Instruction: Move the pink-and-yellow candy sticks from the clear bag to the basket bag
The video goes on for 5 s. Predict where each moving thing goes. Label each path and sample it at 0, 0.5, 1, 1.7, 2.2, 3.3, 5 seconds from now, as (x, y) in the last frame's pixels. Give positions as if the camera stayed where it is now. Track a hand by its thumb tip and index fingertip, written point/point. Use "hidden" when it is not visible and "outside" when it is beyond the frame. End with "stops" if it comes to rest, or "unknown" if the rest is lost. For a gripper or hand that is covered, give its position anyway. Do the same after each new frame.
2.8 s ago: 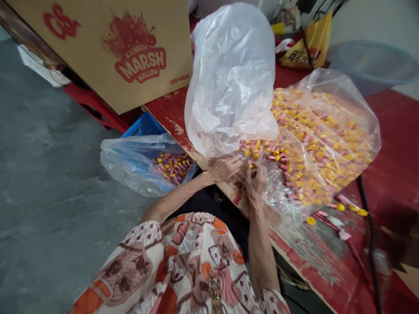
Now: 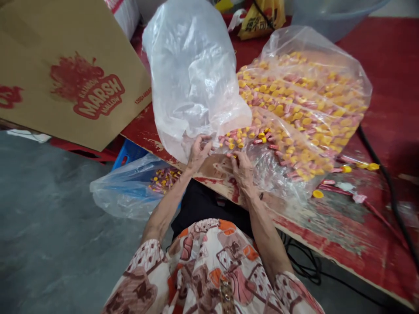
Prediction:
left hand: (212, 139)/(209, 137) (231, 157)/(230, 158) unknown
right hand: (232, 155)/(231, 155) (242, 150)/(241, 152) (242, 145)/(241, 143) (243, 150)/(242, 146) (245, 155)/(242, 147) (232, 157)/(233, 158) unknown

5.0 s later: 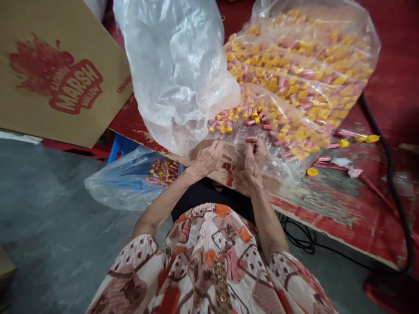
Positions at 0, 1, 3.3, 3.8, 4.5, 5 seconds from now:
translucent white plastic bag: (177, 70) (177, 70) (171, 53) (175, 59) stops
left hand: (219, 151)/(222, 150) (225, 152)/(226, 150) (171, 127)/(172, 118) (182, 119)/(185, 121) (192, 120)/(193, 111) (208, 136)/(206, 130)

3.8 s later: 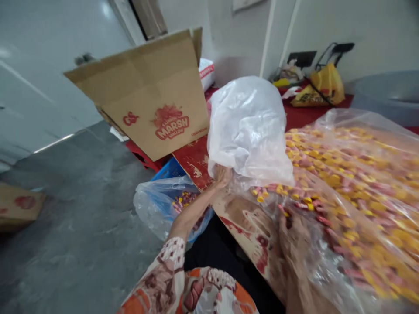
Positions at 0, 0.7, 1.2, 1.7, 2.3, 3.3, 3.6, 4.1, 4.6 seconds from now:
pink-and-yellow candy stick: hidden hidden (273, 208) (271, 219) (262, 216) hidden hidden (245, 213) hidden
pink-and-yellow candy stick: hidden hidden hidden hidden hidden hidden (275, 213) (260, 206) hidden
left hand: (231, 169)/(233, 172) (239, 172)/(243, 166) (252, 195)/(251, 188) (272, 218)/(267, 214) (271, 214)/(268, 203) (234, 173)/(236, 170) (230, 178)/(232, 176) (260, 204)/(251, 195) (265, 215)/(263, 214)
right hand: (279, 209)/(279, 207) (274, 210)/(276, 207) (276, 206)/(273, 209) (286, 206)/(279, 206) (287, 197)/(289, 197) (292, 202)/(290, 200) (274, 209)/(272, 211) (265, 209)/(263, 206) unknown

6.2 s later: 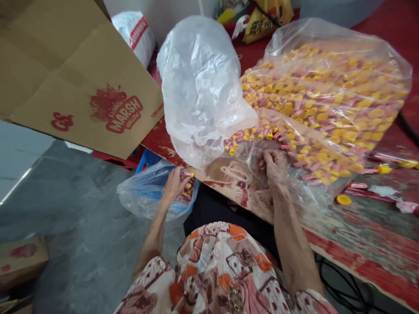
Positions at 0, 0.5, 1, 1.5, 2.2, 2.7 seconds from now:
translucent white plastic bag: (202, 91) (197, 96) (194, 106) (193, 105) (181, 97) (178, 90)
left hand: (188, 173)/(187, 171) (204, 135)/(207, 132) (214, 139)/(218, 137) (212, 141)/(214, 137) (204, 133)/(207, 134) (184, 79)/(184, 89)

